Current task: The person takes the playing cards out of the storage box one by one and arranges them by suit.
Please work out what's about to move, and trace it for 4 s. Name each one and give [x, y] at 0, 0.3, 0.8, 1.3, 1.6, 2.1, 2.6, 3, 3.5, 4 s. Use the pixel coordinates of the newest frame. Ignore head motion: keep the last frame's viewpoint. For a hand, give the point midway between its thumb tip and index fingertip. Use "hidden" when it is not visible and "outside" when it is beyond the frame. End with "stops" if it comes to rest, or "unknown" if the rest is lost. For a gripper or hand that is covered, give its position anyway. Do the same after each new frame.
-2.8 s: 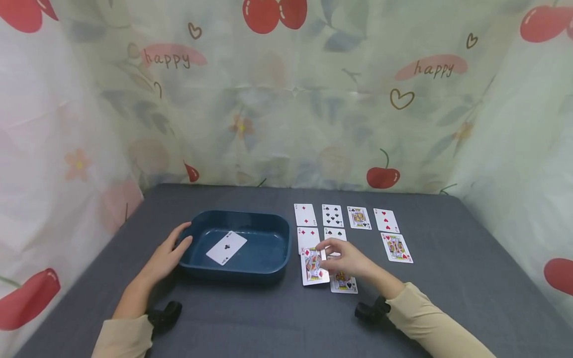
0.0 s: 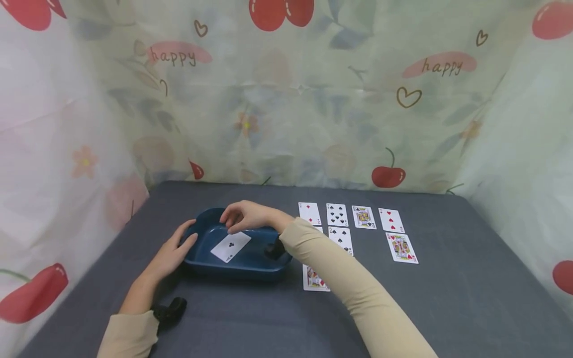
ace of clubs playing card: [231, 246] [231, 246] [230, 246] [232, 250] [233, 252] [236, 252] [237, 229] [272, 217] [345, 222] hidden
right hand: [228, 226] [223, 231] [222, 237] [228, 245] [231, 249] [233, 247] [235, 215] [273, 208] [344, 213] unknown

